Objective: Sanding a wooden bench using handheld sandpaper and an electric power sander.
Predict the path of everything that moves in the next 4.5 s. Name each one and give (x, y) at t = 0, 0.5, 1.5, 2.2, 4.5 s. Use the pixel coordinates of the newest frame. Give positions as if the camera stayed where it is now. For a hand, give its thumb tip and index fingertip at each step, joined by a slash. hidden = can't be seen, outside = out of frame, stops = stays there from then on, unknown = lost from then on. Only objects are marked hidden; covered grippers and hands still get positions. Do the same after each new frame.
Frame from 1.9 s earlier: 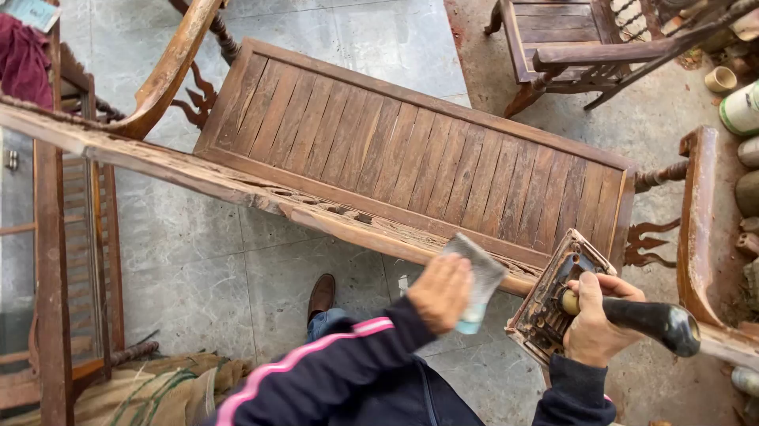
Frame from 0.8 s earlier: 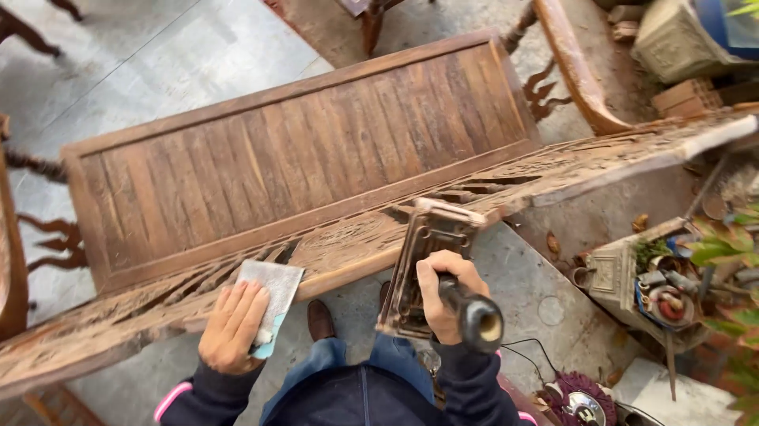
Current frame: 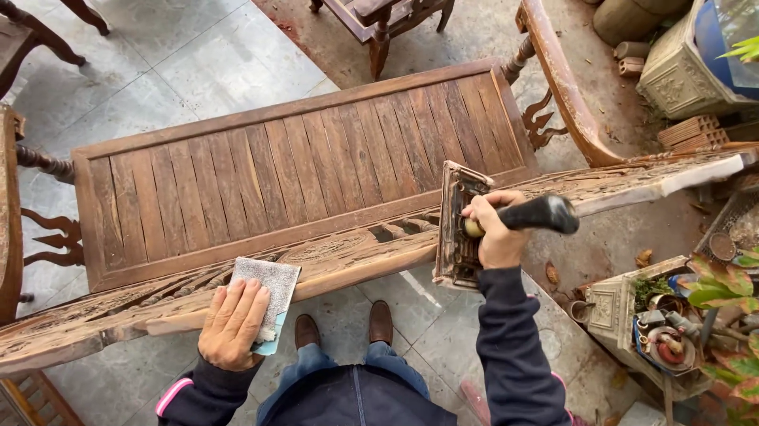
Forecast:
folded grey and blue sandpaper: (264, 298) (263, 296) (380, 272) (454, 246) (231, 295)
black-handled electric sander: (472, 227) (469, 218) (564, 227) (595, 205) hidden
left hand: (270, 321)/(263, 288) (272, 321)/(260, 287) (370, 291)/(372, 262) (459, 270)/(449, 244) (243, 316)/(236, 304)
right hand: (477, 204)/(488, 203) (475, 191)/(483, 191) (566, 209)/(580, 208) (605, 178)/(620, 182) unknown

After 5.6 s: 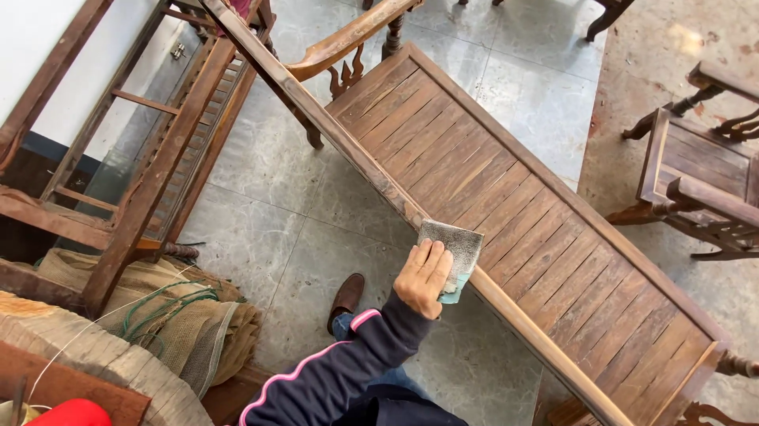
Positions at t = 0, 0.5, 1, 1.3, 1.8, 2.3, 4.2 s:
folded grey and blue sandpaper: (449, 256) (432, 258) (549, 385) (521, 347) (513, 413) (581, 397) (433, 259)
black-handled electric sander: hidden hidden outside outside hidden hidden (593, 374)
left hand: (441, 271)/(443, 248) (412, 276)/(419, 250) (517, 383)/(536, 365) (522, 376)/(522, 343) outside/(502, 421) (586, 419)/(557, 384) (445, 275)/(425, 257)

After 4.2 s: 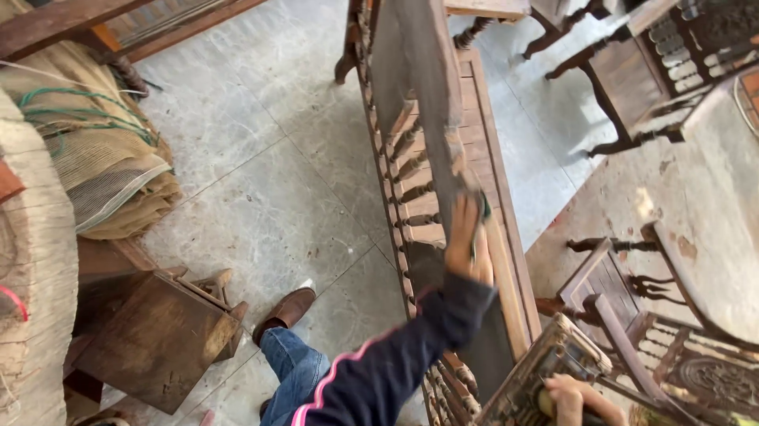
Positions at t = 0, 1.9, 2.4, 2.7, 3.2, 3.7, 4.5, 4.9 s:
folded grey and blue sandpaper: (477, 207) (487, 213) (482, 203) (492, 253) (504, 271) (510, 317) outside (561, 418)
black-handled electric sander: (548, 391) hidden hidden hidden (541, 340) (592, 399) outside outside
left hand: (477, 229)/(470, 201) (485, 220)/(481, 191) (482, 222)/(475, 194) (489, 264)/(492, 241) (502, 294)/(506, 258) (499, 332)/(524, 311) outside outside/(576, 417)

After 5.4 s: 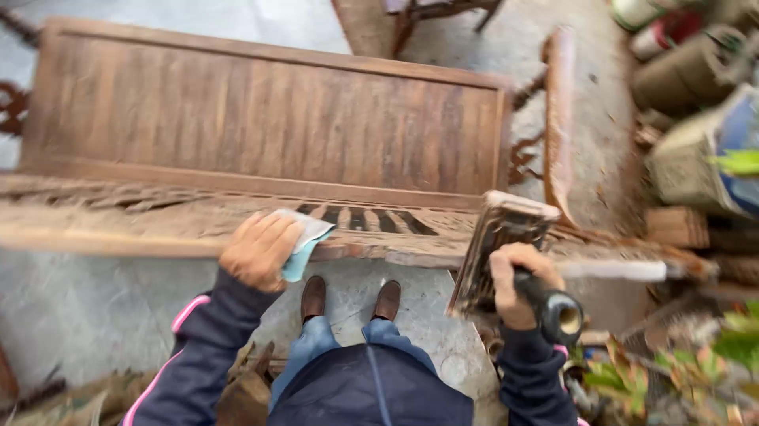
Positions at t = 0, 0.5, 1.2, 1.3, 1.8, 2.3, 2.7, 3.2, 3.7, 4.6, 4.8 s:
folded grey and blue sandpaper: (301, 239) (300, 241) (299, 235) (298, 228) (527, 265) (529, 263) (519, 265) (530, 266) (505, 261) (484, 256) (482, 258)
black-handled electric sander: (506, 263) (467, 269) (604, 271) (634, 281) (616, 280) (593, 276) (650, 271) (627, 277) (630, 275) (655, 281) (608, 289)
left hand: (296, 246)/(296, 221) (294, 243)/(298, 219) (295, 243)/(299, 217) (295, 236)/(295, 208) (525, 280)/(536, 250) (521, 279)/(530, 255) (521, 286)/(530, 259) (535, 286)/(543, 260) (506, 280)/(515, 258) (479, 279)/(497, 251) (477, 277)/(498, 249)
right hand: (493, 259)/(505, 258) (460, 257)/(464, 261) (590, 244)/(602, 249) (642, 252)/(654, 260) (626, 266)/(638, 266) (603, 264)/(614, 262) (651, 254)/(662, 264) (624, 262)/(639, 262) (631, 259)/(642, 263) (651, 266)/(662, 271) (608, 273)/(620, 278)

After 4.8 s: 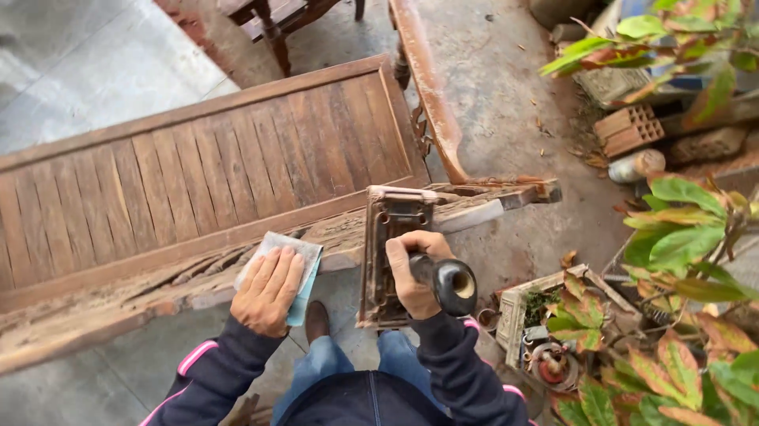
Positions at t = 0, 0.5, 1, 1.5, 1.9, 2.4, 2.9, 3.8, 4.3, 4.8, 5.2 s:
folded grey and blue sandpaper: (286, 270) (285, 271) (286, 270) (298, 272) stops
black-handled electric sander: (401, 258) (433, 253) (389, 266) (426, 257) (406, 278) (424, 260) (427, 263) (502, 215) (488, 203) (498, 188) (496, 189)
left hand: (292, 290)/(297, 256) (295, 287)/(297, 254) (298, 291)/(298, 255) (300, 284)/(302, 254) (304, 289)/(303, 254) (304, 284)/(304, 255) (299, 283)/(302, 253) (309, 288)/(305, 252) (302, 279)/(303, 252) (308, 281)/(305, 251) (301, 283)/(303, 250)
right hand: (397, 241)/(409, 242) (423, 236)/(434, 239) (382, 263)/(391, 258) (427, 253)/(434, 253) (398, 270)/(408, 270) (406, 260)/(415, 260) (411, 271)/(420, 263) (509, 191)/(520, 191) (491, 181)/(497, 179) (502, 157)/(510, 154) (502, 154)/(512, 151)

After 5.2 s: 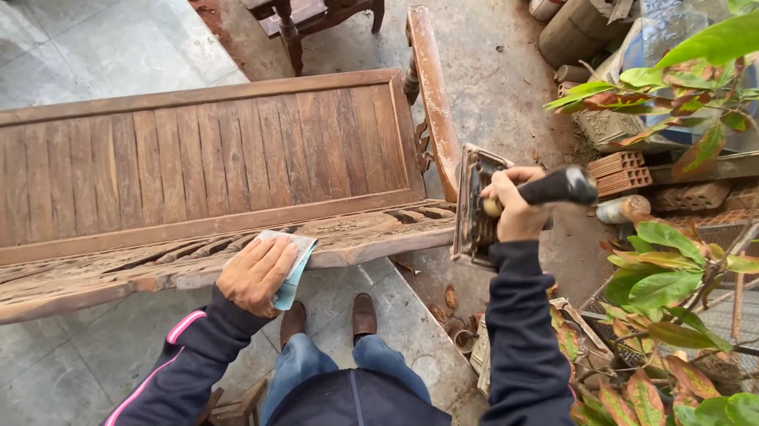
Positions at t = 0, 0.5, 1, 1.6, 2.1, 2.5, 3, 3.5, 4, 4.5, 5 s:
folded grey and blue sandpaper: (288, 262) (290, 264) (286, 265) (287, 261) (290, 261) (289, 261) (288, 262) (290, 264) (287, 263) (299, 263) (195, 292)
black-handled electric sander: (489, 208) (420, 218) (384, 241) (420, 240) (419, 214) (408, 246) (449, 235) (456, 227) (469, 247) (495, 230) (498, 232)
left hand: (285, 276)/(292, 243) (282, 278)/(291, 246) (283, 280)/(289, 247) (285, 276)/(290, 244) (287, 274)/(291, 241) (289, 272)/(289, 241) (290, 277)/(291, 242) (288, 274)/(291, 242) (286, 276)/(289, 243) (311, 276)/(311, 244) (213, 300)/(198, 279)
right hand: (498, 175)/(508, 174) (406, 194)/(416, 194) (380, 225)/(386, 223) (408, 229)/(416, 230) (407, 197)/(418, 197) (397, 239)/(405, 238) (439, 211)/(444, 215) (455, 209)/(461, 206) (473, 236)/(481, 233) (511, 206)/(523, 207) (513, 208)/(527, 209)

